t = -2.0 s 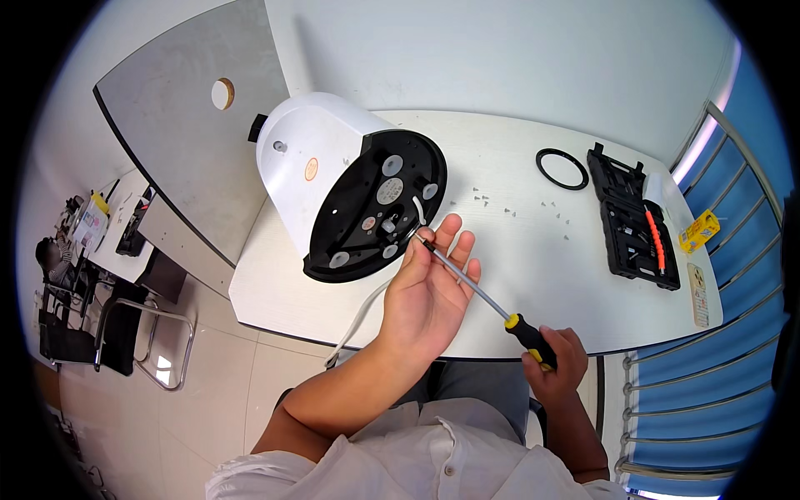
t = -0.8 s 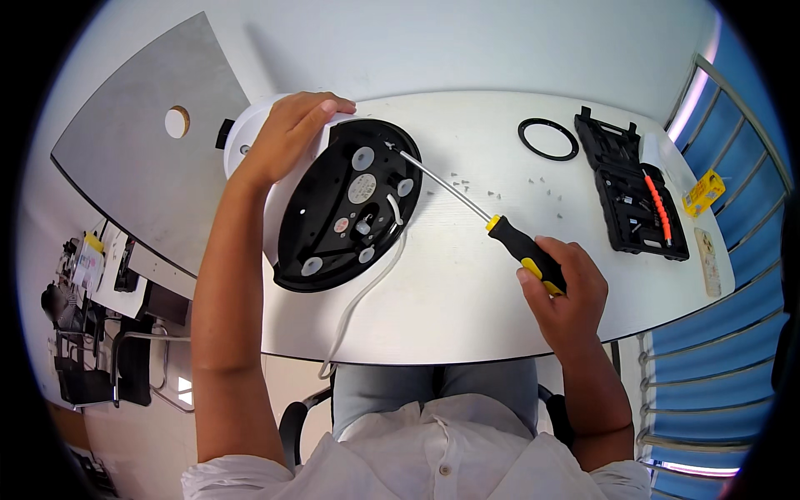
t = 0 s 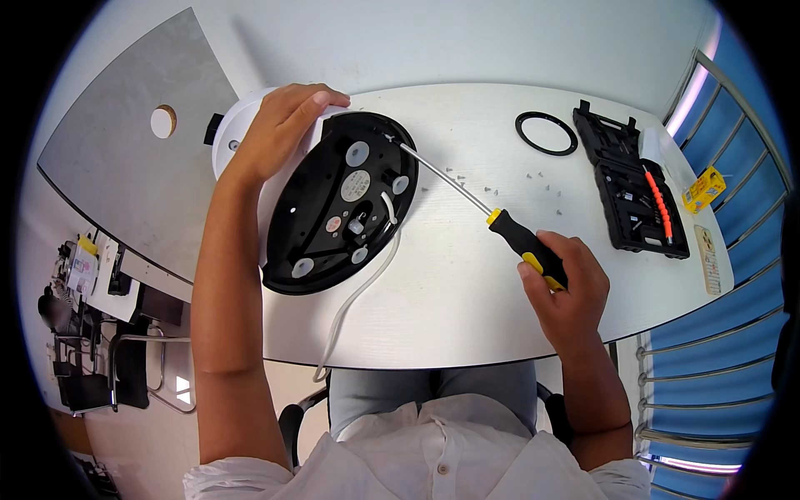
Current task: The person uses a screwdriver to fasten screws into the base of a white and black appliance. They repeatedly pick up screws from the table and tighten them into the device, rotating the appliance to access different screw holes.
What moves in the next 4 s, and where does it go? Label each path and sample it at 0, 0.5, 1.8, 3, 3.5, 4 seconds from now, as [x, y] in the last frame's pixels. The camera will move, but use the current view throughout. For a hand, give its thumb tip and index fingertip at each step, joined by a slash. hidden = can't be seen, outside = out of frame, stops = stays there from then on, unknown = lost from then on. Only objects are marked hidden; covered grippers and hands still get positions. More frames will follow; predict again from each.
black and yellow screwdriver: [494, 216] [490, 212] [509, 193] [501, 194] [496, 196] [507, 176]
white and black appliance: [314, 190] [313, 189] [306, 188] [306, 187] [302, 186] [297, 186]
left hand: [325, 93]/[341, 106] [326, 92]/[340, 105] [322, 130]/[327, 106] stops
right hand: [524, 264]/[544, 236] [522, 262]/[540, 231] [563, 253]/[599, 226] [557, 263]/[586, 224] [553, 248]/[575, 216] [563, 236]/[595, 189]

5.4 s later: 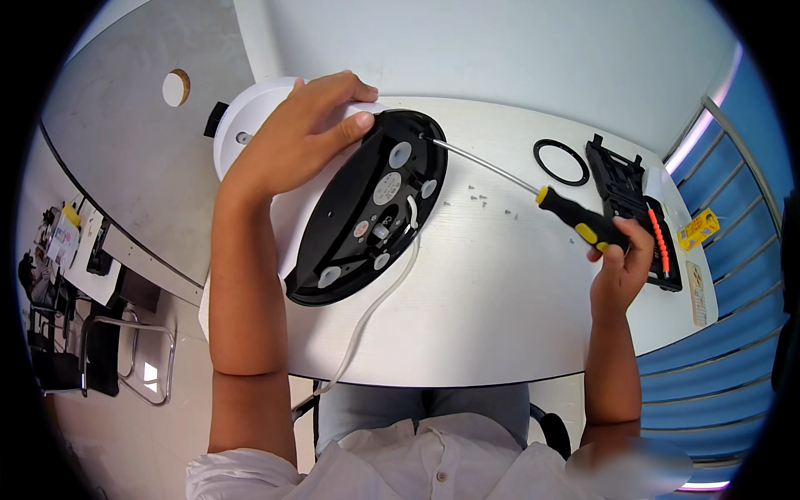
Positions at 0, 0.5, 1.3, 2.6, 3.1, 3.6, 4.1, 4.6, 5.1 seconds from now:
black and yellow screwdriver: [541, 195] [538, 197] [537, 198] [683, 144] [589, 153] [596, 149] [588, 156] [564, 189] [563, 189]
small silver screw: [482, 196] [482, 196] [482, 196] [482, 196] [482, 196] [490, 173] [500, 140] [514, 93] [512, 96]
left hand: [373, 121]/[368, 97] [371, 120]/[367, 96] [369, 120]/[365, 101] [360, 119]/[364, 82] [506, 263]/[521, 244] [461, 186]/[466, 188] [510, 129]/[514, 132] [498, 90]/[513, 96] [496, 91]/[512, 96]
right hand: [606, 246]/[616, 218] [587, 258]/[614, 226] [580, 260]/[618, 224] [698, 214]/[689, 197] [598, 205]/[592, 184] [605, 200]/[597, 178] [597, 218]/[590, 183] [578, 226]/[570, 205] [578, 227]/[570, 206]

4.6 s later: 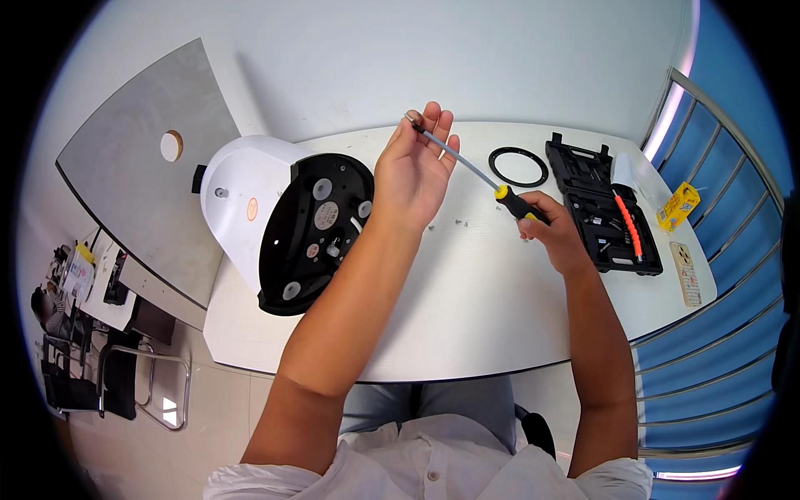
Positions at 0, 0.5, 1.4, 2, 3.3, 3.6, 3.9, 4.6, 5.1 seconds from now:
black and yellow screwdriver: [501, 192] [501, 193] [501, 193] [492, 198] [465, 208] stops
small silver screw: [409, 119] [405, 122] [403, 123] [394, 131] [357, 163] stops
left hand: [407, 118]/[417, 120] [404, 120]/[413, 121] [400, 122]/[412, 123] [390, 133]/[407, 130] [314, 161]/[320, 146] [311, 165]/[319, 144] [312, 166]/[318, 145] stops
right hand: [519, 225]/[512, 206] [519, 226]/[512, 208] [518, 225]/[512, 207] [512, 228]/[507, 215] [503, 243]/[508, 216] [503, 242]/[507, 216] [498, 244]/[502, 218] [515, 255]/[527, 217] [524, 252]/[539, 212]

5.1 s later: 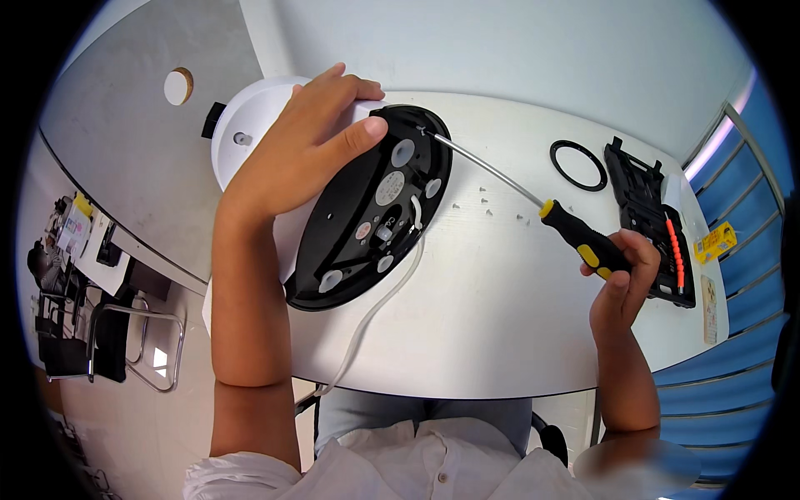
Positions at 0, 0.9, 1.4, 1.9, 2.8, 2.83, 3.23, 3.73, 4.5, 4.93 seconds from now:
black and yellow screwdriver: [548, 209] [545, 200] [549, 195] [548, 196] [543, 198] [544, 195] [545, 196] [549, 193] stops
right hand: [611, 279]/[627, 235] [607, 261]/[626, 223] [606, 263]/[634, 229] [599, 252]/[614, 222] [590, 256]/[611, 226] [595, 254]/[611, 226] [589, 261]/[615, 225] [605, 250]/[619, 226] [600, 256]/[626, 211] [602, 263]/[627, 225]

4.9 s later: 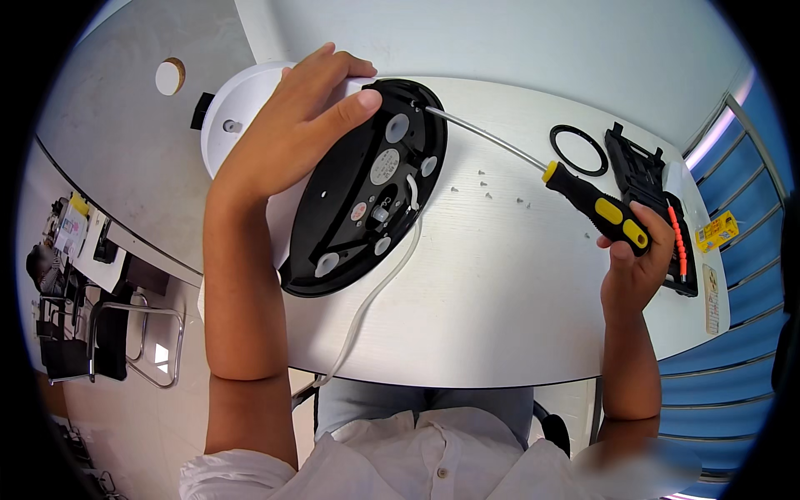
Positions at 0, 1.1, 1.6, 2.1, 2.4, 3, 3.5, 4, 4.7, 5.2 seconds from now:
left hand: [374, 94]/[362, 80] [374, 102]/[367, 77] [383, 105]/[367, 81] [385, 106]/[369, 81] [384, 105]/[366, 82] [382, 108]/[368, 81] [381, 107]/[367, 85] [388, 106]/[373, 82] unknown
right hand: [607, 248]/[631, 209] [623, 221]/[615, 207] [563, 242]/[598, 200] [598, 213]/[615, 190] [593, 229]/[609, 197] [603, 201]/[613, 182] [587, 215]/[599, 190] [600, 208]/[614, 176] [572, 228]/[588, 200] [578, 221]/[585, 208]

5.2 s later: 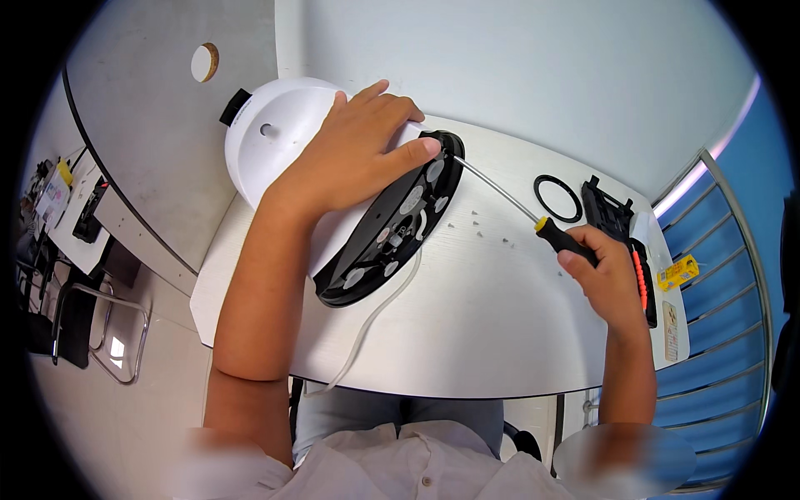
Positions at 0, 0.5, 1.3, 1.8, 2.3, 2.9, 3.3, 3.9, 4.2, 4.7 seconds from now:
black and yellow screwdriver: [541, 224] [582, 190] [564, 195] [571, 247] [550, 248] [547, 246] [546, 245] [565, 220] [537, 232] [520, 240]
small silver screw: [480, 234] [480, 234] [490, 205] [497, 179] [483, 185] [472, 181] [468, 184] [488, 114] [455, 164] [443, 170]
right hand: [561, 258]/[567, 248] [587, 220]/[585, 218] [571, 227]/[568, 225] [587, 270]/[580, 253] [570, 273]/[559, 256] [567, 272]/[557, 255] [567, 271]/[556, 255] [582, 255]/[572, 239] [562, 264]/[558, 248] [543, 275]/[546, 254]

